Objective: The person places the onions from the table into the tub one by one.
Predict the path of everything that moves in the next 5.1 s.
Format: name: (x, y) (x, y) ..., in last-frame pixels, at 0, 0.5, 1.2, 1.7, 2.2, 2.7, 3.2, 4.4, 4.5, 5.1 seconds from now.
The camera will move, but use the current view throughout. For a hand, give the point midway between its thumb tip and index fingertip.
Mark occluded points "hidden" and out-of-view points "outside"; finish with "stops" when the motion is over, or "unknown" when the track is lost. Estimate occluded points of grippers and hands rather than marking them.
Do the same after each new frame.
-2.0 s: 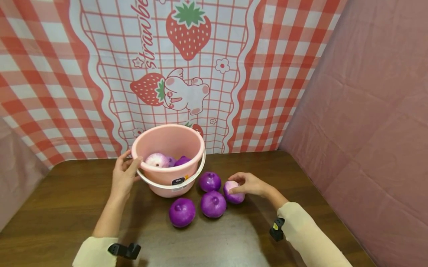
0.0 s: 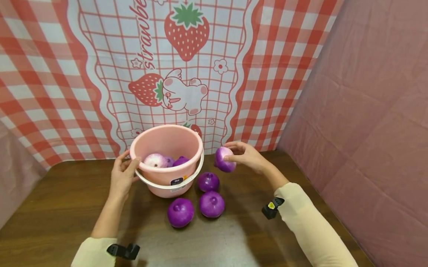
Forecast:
purple and white onion: (225, 159) (221, 151) (211, 142) (204, 138) (198, 136) (194, 137) (188, 136) (176, 134) stops
right hand: (227, 152) (224, 144) (217, 134) (209, 130) (205, 128) (201, 129) (194, 129) (182, 126) stops

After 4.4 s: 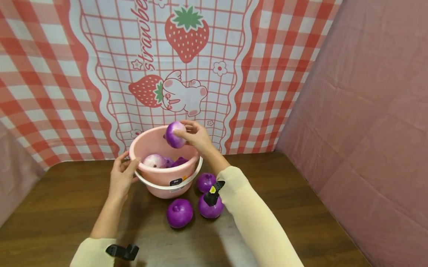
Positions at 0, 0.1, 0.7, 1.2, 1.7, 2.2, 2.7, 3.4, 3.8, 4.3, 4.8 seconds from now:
right hand: (182, 127) (182, 127) (183, 127) (181, 128) (182, 128) (191, 125) (202, 125) (213, 140) (217, 149) (221, 159) (222, 165)

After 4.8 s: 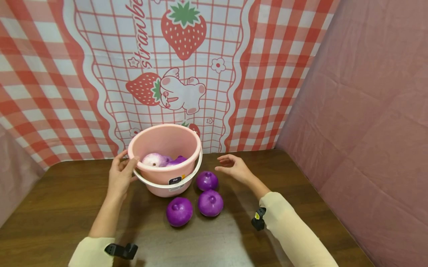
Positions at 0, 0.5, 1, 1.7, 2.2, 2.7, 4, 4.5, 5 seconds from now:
small purple onion: (207, 181) (207, 181) (207, 181) (207, 180) (207, 181) (213, 175) (220, 150) (217, 141) (209, 136)
right hand: (221, 163) (221, 167) (219, 174) (213, 178) (211, 177) (218, 171) (226, 147) (223, 138) (215, 133)

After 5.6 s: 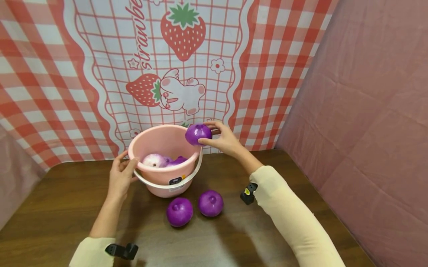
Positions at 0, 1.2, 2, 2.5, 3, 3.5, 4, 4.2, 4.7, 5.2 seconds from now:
small purple onion: (199, 135) (181, 135) (172, 134) (170, 135) (166, 135) (164, 135) (168, 136) (168, 138) (170, 145) (172, 150)
right hand: (206, 132) (187, 132) (179, 132) (176, 132) (172, 133) (170, 132) (172, 133) (171, 136) (172, 137) (176, 135)

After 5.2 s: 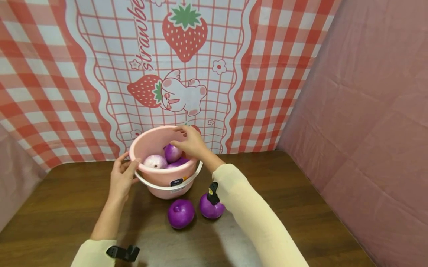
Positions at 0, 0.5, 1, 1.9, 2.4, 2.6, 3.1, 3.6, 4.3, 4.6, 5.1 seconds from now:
right hand: (177, 136) (186, 133) (198, 136) (214, 151) (215, 163) (215, 169) (214, 185) (216, 195) (214, 201) (214, 201) (217, 195)

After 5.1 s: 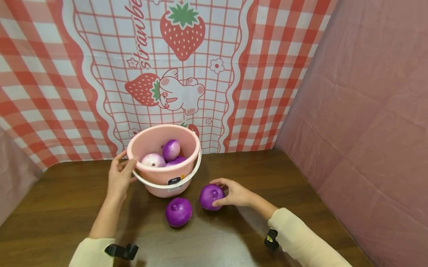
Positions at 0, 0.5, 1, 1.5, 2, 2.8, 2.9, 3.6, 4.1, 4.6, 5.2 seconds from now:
large purple onion: (212, 197) (213, 189) (213, 183) (212, 173) (211, 167) (205, 153) (204, 150) (192, 141) (185, 138) (181, 134) (176, 132)
right hand: (215, 193) (216, 185) (217, 178) (217, 169) (215, 162) (209, 148) (208, 146) (197, 137) (190, 133) (186, 129) (180, 127)

